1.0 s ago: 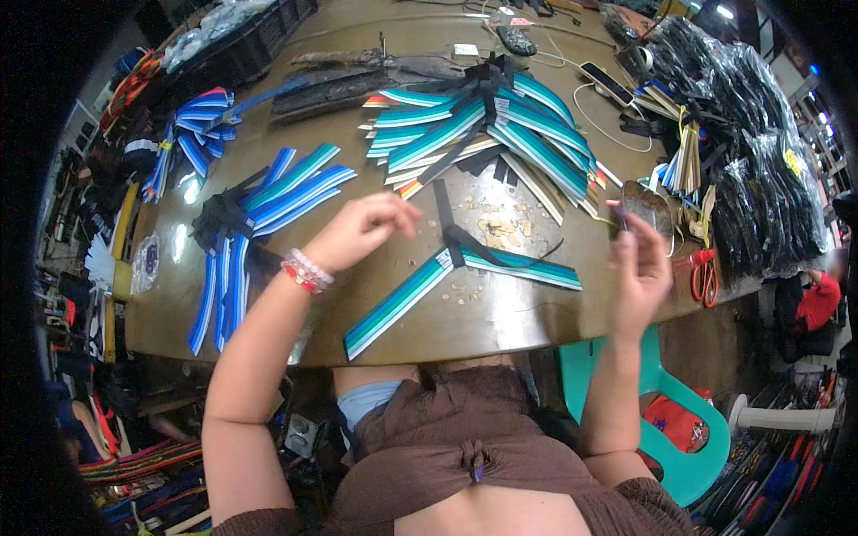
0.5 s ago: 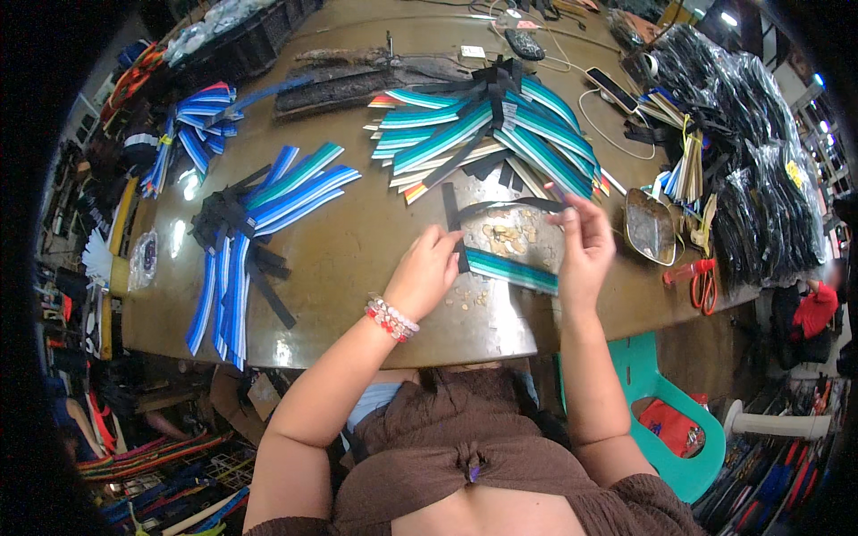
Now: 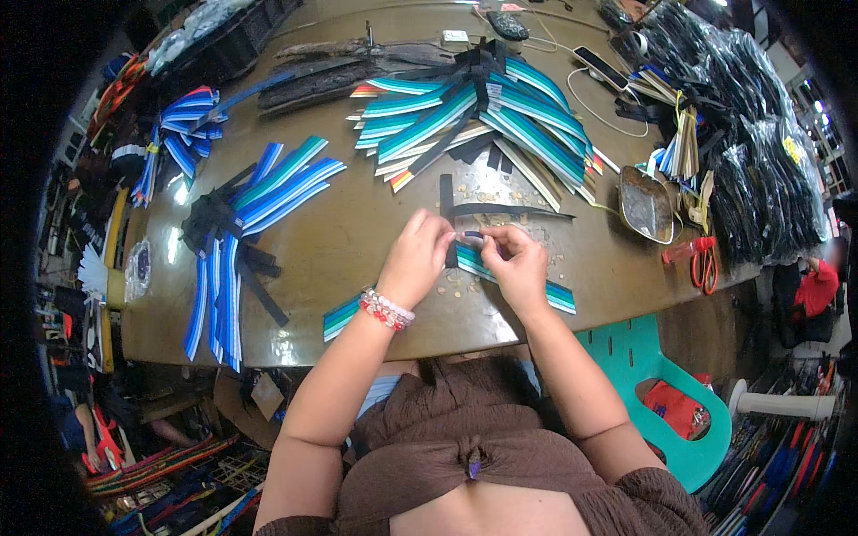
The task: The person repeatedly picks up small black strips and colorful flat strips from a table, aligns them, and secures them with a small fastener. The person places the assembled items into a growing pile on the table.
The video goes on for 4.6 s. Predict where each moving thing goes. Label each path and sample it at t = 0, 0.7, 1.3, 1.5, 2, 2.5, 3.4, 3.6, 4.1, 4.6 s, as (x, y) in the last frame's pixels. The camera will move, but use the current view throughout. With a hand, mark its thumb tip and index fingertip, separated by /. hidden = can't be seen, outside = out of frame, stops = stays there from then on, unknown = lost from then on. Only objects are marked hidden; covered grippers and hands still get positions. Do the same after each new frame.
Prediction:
teal striped V-shaped strap with black ties: (454, 255) (455, 252) (453, 260) (450, 244) (478, 90) stops
teal striped V-shaped strap with black ties: (279, 174) (279, 174) (279, 174) (279, 174) (264, 194) (202, 167) (431, 246) stops
small dark strip: (473, 237) (493, 244) (508, 248) (466, 271) (594, 256) (671, 248) (541, 230) (503, 236) (478, 217) (471, 209)
small red glue bottle: (680, 251) (680, 251) (680, 251) (680, 251) (680, 251) (680, 251) (680, 251) (680, 251) (672, 241) (699, 256)
left hand: (451, 236)/(446, 233) (455, 268)/(452, 262) (442, 266)/(426, 247) (419, 252)/(404, 240) (236, 232)/(229, 221) (188, 184)/(188, 178) (488, 258)/(489, 246) (477, 257)/(474, 251) (462, 236)/(458, 233) (458, 232)/(456, 233)
right hand: (486, 242)/(484, 234) (504, 243)/(500, 240) (508, 256)/(504, 245) (487, 264)/(483, 256) (582, 134)/(585, 129) (670, 256)/(676, 257) (536, 242)/(537, 240) (500, 250)/(502, 246) (677, 230)/(687, 231) (683, 247)/(696, 252)

